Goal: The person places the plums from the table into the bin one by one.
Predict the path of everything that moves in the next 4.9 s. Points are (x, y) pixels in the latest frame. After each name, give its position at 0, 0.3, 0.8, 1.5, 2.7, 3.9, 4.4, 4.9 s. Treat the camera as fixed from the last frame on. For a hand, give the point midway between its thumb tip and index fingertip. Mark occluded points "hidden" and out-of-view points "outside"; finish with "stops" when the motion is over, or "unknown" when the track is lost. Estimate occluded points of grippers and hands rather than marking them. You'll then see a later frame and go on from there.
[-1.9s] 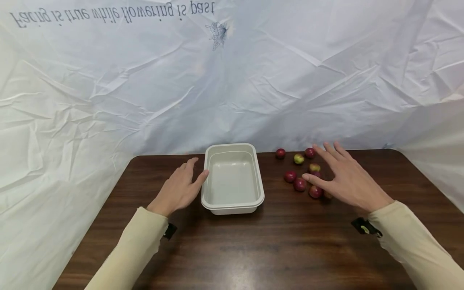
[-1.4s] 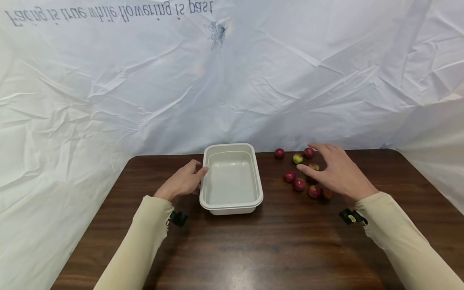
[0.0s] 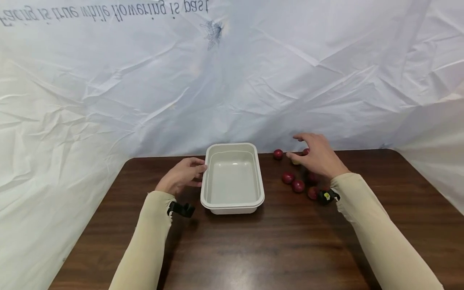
right hand: (293, 145) (292, 144) (290, 141) (285, 144) (277, 154) (277, 160) (278, 156) (279, 154)

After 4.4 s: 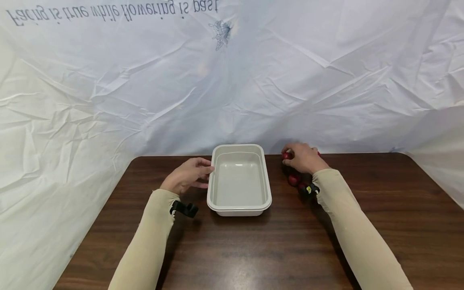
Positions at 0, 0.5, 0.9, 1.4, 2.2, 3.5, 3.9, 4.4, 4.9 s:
red plum with yellow patch: (286, 155) (289, 154) (291, 153) (293, 151) (289, 150) (267, 161) (262, 165) (258, 170) (257, 176)
right hand: (285, 158) (286, 156) (288, 155) (289, 153) (285, 152) (263, 163) (258, 168) (256, 175) (254, 179)

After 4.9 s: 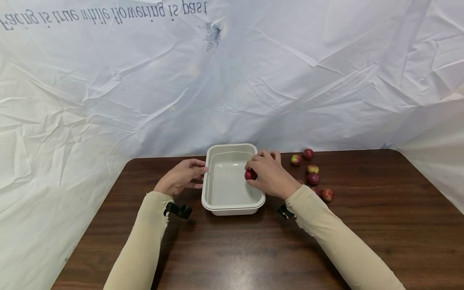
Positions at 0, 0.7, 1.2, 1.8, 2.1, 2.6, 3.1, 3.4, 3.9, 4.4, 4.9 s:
right hand: (248, 178) (249, 172) (257, 161) (271, 149) (279, 146) (288, 146) (293, 150) (293, 154) (294, 159) stops

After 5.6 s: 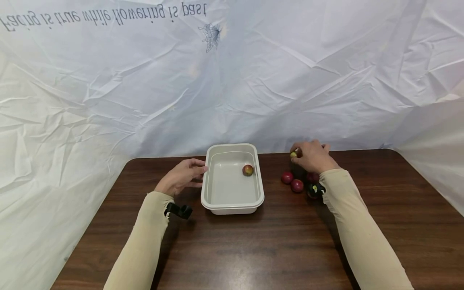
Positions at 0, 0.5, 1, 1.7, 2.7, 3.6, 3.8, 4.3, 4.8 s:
yellow-green and red plum: (296, 153) (295, 151) (292, 149) (289, 147) (278, 149) (267, 156) (264, 158) (256, 164) (250, 171)
right hand: (293, 157) (291, 155) (289, 153) (285, 151) (275, 154) (263, 160) (260, 162) (253, 169) (248, 177)

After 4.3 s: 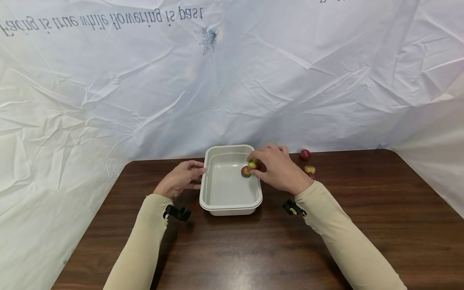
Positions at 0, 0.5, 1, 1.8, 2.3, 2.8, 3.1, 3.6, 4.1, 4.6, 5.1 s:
yellow-green and red plum: (254, 165) (248, 171) (246, 178) (245, 184) stops
right hand: (251, 170) (246, 178) (243, 184) (246, 178) (256, 163) (273, 148) (279, 145) (288, 144) (297, 144) (304, 148) (305, 155)

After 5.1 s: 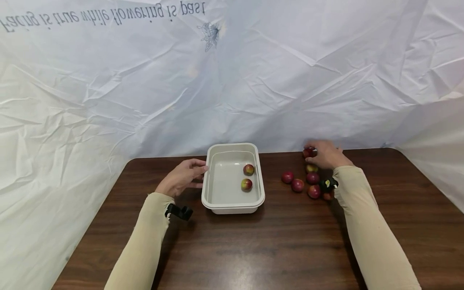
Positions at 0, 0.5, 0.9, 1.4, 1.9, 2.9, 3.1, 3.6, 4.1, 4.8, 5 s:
dark red plum: (310, 152) (312, 154) (311, 154) (310, 150) (308, 148) (302, 145) (300, 144) (291, 145) (281, 148) (265, 161) (259, 166)
right hand: (308, 153) (310, 157) (310, 158) (308, 154) (306, 150) (300, 146) (298, 146) (289, 148) (280, 152) (263, 166) (258, 171)

